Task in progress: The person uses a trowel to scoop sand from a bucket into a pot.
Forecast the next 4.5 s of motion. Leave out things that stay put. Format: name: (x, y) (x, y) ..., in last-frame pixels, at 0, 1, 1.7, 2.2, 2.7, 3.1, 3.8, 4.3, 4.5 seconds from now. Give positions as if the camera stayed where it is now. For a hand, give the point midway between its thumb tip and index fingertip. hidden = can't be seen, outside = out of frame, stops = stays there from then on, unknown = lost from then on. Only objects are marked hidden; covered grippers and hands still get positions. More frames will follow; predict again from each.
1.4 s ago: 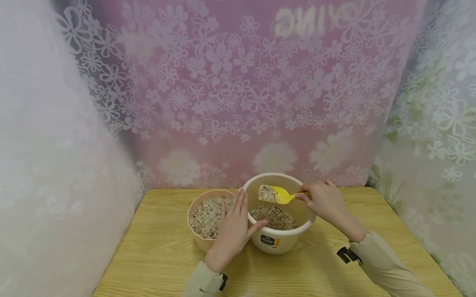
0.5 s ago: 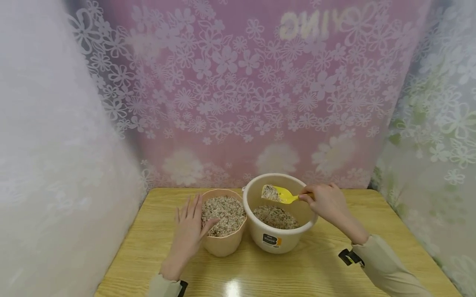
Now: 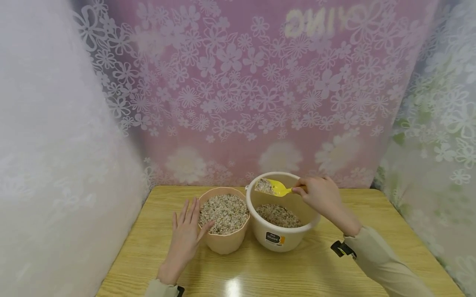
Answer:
yellow trowel with blue-tipped handle: (280, 189) (225, 207) (233, 195) (240, 191) (274, 188) (289, 202) (288, 211) (282, 207) (281, 207)
left hand: (211, 210) (211, 211) (211, 210) (210, 211) (211, 212) (247, 207) (261, 207) stops
right hand: (297, 191) (242, 204) (251, 189) (262, 185) (294, 186) (309, 196) (303, 201) (299, 200) (297, 200)

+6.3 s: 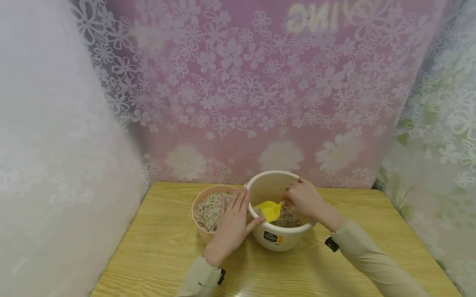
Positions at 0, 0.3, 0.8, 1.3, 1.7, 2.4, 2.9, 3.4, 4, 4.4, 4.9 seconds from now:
yellow trowel with blue-tipped handle: (274, 210) (276, 205) (283, 194) (280, 194) (267, 189) (243, 201) (240, 192) (259, 180) (290, 193) (291, 207) (286, 205)
right hand: (286, 203) (289, 201) (300, 194) (298, 194) (284, 188) (260, 194) (259, 180) (278, 175) (309, 186) (305, 195) (301, 194)

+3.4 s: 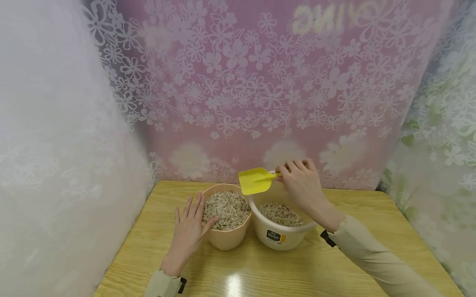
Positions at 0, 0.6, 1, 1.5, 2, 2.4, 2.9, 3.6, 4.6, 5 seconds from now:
yellow trowel with blue-tipped handle: (263, 179) (293, 193) (294, 206) (290, 205) (286, 203) (278, 204) (275, 210) (279, 211) (290, 189) (291, 189)
left hand: (216, 206) (248, 201) (267, 202) unknown
right hand: (282, 174) (313, 186) (308, 195) (304, 194) (301, 195) (294, 196) (289, 200) (291, 205) (307, 191) (309, 190)

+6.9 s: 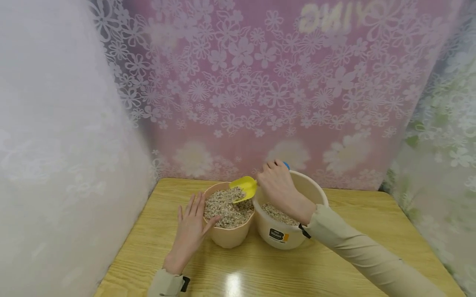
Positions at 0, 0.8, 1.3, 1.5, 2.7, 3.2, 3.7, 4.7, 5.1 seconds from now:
yellow trowel with blue-tipped handle: (248, 186) (273, 174) (298, 191) (297, 200) (284, 203) (280, 205) (282, 214) (290, 193) (297, 193)
left hand: (217, 205) (217, 205) (247, 198) (266, 198) (271, 199) stops
right hand: (268, 182) (291, 171) (316, 187) (316, 194) (299, 193) (295, 192) (296, 206) (306, 193) (314, 195)

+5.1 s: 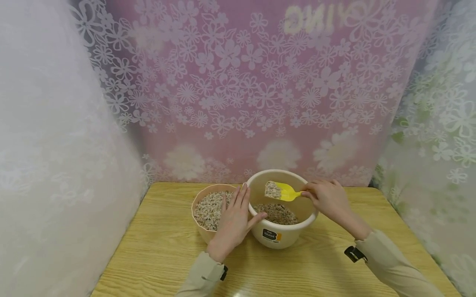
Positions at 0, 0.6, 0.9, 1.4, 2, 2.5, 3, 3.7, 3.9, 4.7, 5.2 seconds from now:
yellow trowel with blue-tipped handle: (288, 192) (290, 188) (288, 187) (275, 187) (244, 194) (230, 202) (237, 202) (238, 184) (239, 180) (284, 184) (285, 197)
left hand: (262, 200) (233, 198) (213, 202) unknown
right hand: (304, 193) (308, 189) (306, 188) (292, 187) (260, 188) (248, 194) (255, 192) (257, 173) (258, 174) (303, 183) (301, 191)

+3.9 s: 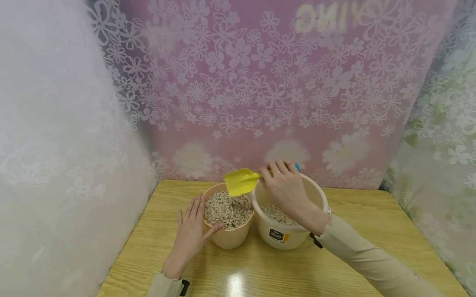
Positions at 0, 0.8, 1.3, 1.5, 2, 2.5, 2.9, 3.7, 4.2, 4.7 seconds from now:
yellow trowel with blue-tipped handle: (248, 180) (293, 185) (293, 197) (293, 204) (291, 206) (285, 204) (280, 207) (278, 212) (278, 213) (278, 207)
left hand: (218, 209) (220, 204) (265, 198) (269, 199) stops
right hand: (267, 174) (312, 184) (310, 192) (308, 201) (306, 195) (301, 195) (296, 197) (290, 203) stops

